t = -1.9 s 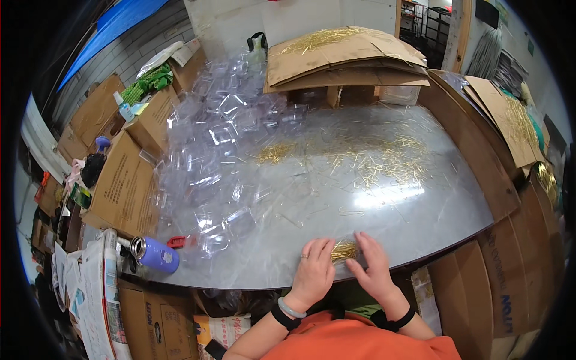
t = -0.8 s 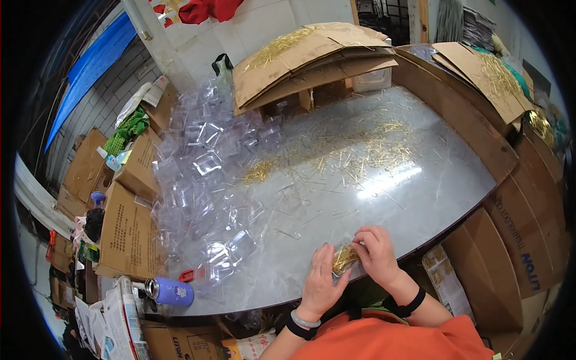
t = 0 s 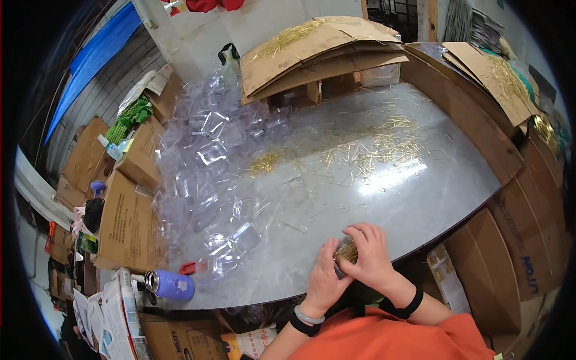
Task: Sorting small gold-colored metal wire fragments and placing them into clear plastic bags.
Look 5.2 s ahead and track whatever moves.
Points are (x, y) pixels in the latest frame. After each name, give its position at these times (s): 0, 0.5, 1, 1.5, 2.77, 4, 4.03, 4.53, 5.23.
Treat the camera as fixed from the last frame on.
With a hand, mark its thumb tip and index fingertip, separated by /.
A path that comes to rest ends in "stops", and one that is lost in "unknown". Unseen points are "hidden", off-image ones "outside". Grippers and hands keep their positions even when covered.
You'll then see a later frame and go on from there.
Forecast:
clear plastic box filled with gold wires: (346, 253) (349, 256) (351, 258) (349, 255) (359, 253) stops
left hand: (353, 270)/(330, 237) (354, 275)/(339, 239) (358, 282)/(332, 239) (339, 272)/(316, 235) (361, 270)/(350, 244) (362, 279)/(346, 240) (362, 279)/(345, 240) (345, 278)/(334, 238) (358, 271)/(340, 240)
right hand: (341, 258)/(347, 231) (345, 270)/(349, 233) (349, 276)/(354, 238) (345, 264)/(347, 241) (361, 256)/(365, 236) (350, 275)/(351, 241) (350, 276)/(349, 243) (357, 258)/(352, 236) (351, 266)/(356, 232)

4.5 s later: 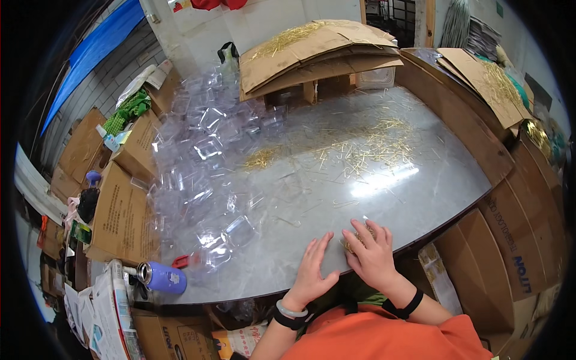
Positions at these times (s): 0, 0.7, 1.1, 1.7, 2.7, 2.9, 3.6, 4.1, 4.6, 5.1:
clear plastic box filled with gold wires: (356, 241) (354, 242) (357, 239) (354, 241) (356, 243) (362, 241) (471, 169) stops
empty clear plastic box: (289, 186) (289, 186) (289, 186) (289, 186) (289, 186) (289, 186) (289, 186) (289, 186) (310, 192) (313, 252)
left hand: (337, 273)/(327, 233) (350, 266)/(333, 236) (347, 267)/(330, 236) (347, 259)/(334, 234) (360, 268)/(344, 226) (363, 269)/(345, 226) (366, 265)/(349, 229) (317, 265)/(297, 246) (303, 262)/(282, 244) (305, 258)/(299, 242)
right hand: (349, 254)/(345, 231) (344, 262)/(349, 228) (350, 252)/(355, 229) (351, 255)/(355, 224) (354, 255)/(352, 229) (361, 252)/(360, 229) (468, 175)/(477, 167) (371, 173)/(367, 164) (321, 194)/(312, 184) (326, 247)/(318, 234)

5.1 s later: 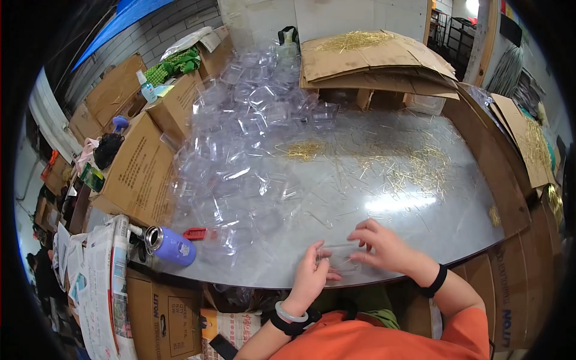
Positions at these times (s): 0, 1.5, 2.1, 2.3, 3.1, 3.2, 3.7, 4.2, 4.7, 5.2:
empty clear plastic box: (343, 257) (345, 264) (347, 261) (328, 261) (303, 252) (305, 250) (301, 250) (304, 230) stops
bunch of gold wire pieces: hidden hidden hidden hidden hidden (353, 163) (358, 213) (363, 221) (361, 240) (358, 248)
left hand: (326, 260)/(323, 242) (327, 250)/(333, 248) (329, 250)/(333, 247) (313, 250)/(314, 245) (323, 269)/(296, 247) (324, 267)/(297, 244) (317, 264)/(291, 244) (340, 273)/(329, 249) (350, 272)/(325, 230) (356, 278)/(341, 233)
right hand: (353, 255)/(349, 240) (349, 262)/(347, 257) (360, 262)/(365, 258) (353, 236)/(357, 236) (338, 187)/(337, 171) (334, 175)/(337, 156) (359, 259)/(358, 225) (360, 254)/(357, 237) (370, 265)/(391, 227) (382, 264)/(385, 244)

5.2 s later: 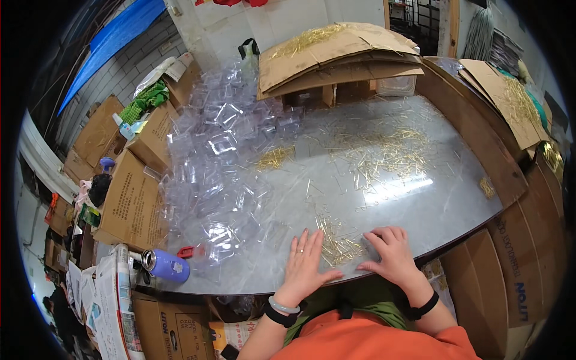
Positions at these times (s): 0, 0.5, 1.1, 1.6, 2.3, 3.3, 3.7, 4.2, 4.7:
bunch of gold wire pieces: (337, 245) (347, 249) (341, 254) (347, 253) (347, 251) (341, 255) (349, 254) (338, 258) (328, 256)
left hand: (341, 275)/(319, 232) (348, 270)/(345, 239) (341, 263)/(334, 239) (349, 258)/(329, 232) (348, 261)/(331, 234) (346, 263)/(331, 230) (348, 266)/(340, 237) (351, 278)/(327, 227) (324, 271)/(313, 248)
right hand: (365, 258)/(363, 237) (357, 253)/(359, 236) (349, 259)/(346, 244) (334, 200)/(328, 193) (341, 200)/(339, 195) (339, 261)/(337, 234) (355, 265)/(366, 234) (342, 271)/(335, 239) (339, 269)/(331, 241)

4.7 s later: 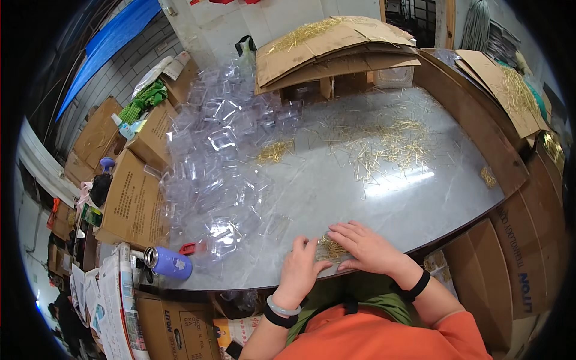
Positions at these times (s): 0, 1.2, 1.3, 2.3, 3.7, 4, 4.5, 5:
bunch of gold wire pieces: (330, 248) (335, 244) (335, 243) (342, 245) (345, 246) (356, 243) (358, 240) (361, 237)
left hand: (327, 264)/(315, 241) (331, 259)/(328, 240) (330, 256)/(326, 234) (332, 259)/(329, 229) (347, 260)/(337, 226) (345, 267)/(341, 225) (353, 262)/(347, 229) (359, 257)/(357, 231)
right hand: (341, 261)/(333, 233) (345, 256)/(338, 232) (345, 256)/(338, 232) (347, 254)/(339, 232) (353, 255)/(343, 230) (368, 261)/(358, 219) (361, 251)/(364, 223) (372, 244)/(370, 237)

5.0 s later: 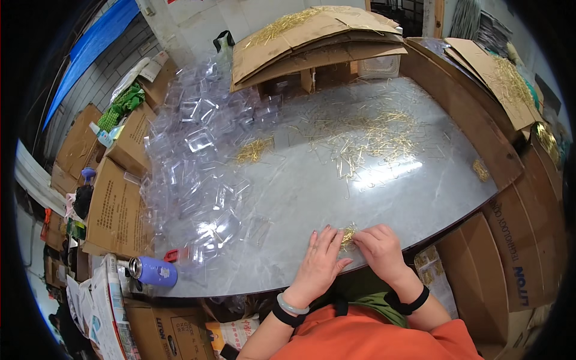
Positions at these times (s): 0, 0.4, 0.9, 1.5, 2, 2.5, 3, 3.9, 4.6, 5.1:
bunch of gold wire pieces: (347, 238) (344, 238) (344, 241) (341, 244) (338, 244) (340, 239) (342, 239) (342, 241) (340, 245) (339, 247)
left hand: (345, 258)/(342, 231) (339, 256)/(336, 233) (340, 258)/(335, 233) (335, 255)/(329, 229) (333, 258)/(326, 228) (330, 255)/(329, 234) (335, 255)/(332, 234) stops
right hand: (358, 244)/(356, 238) (361, 233)/(353, 209) (354, 243)/(347, 222) (354, 236)/(341, 208) (350, 249)/(349, 221) (340, 260)/(337, 253) (368, 232)/(369, 230) (362, 240)/(362, 234) (349, 239)/(345, 233) (355, 237)/(350, 232)

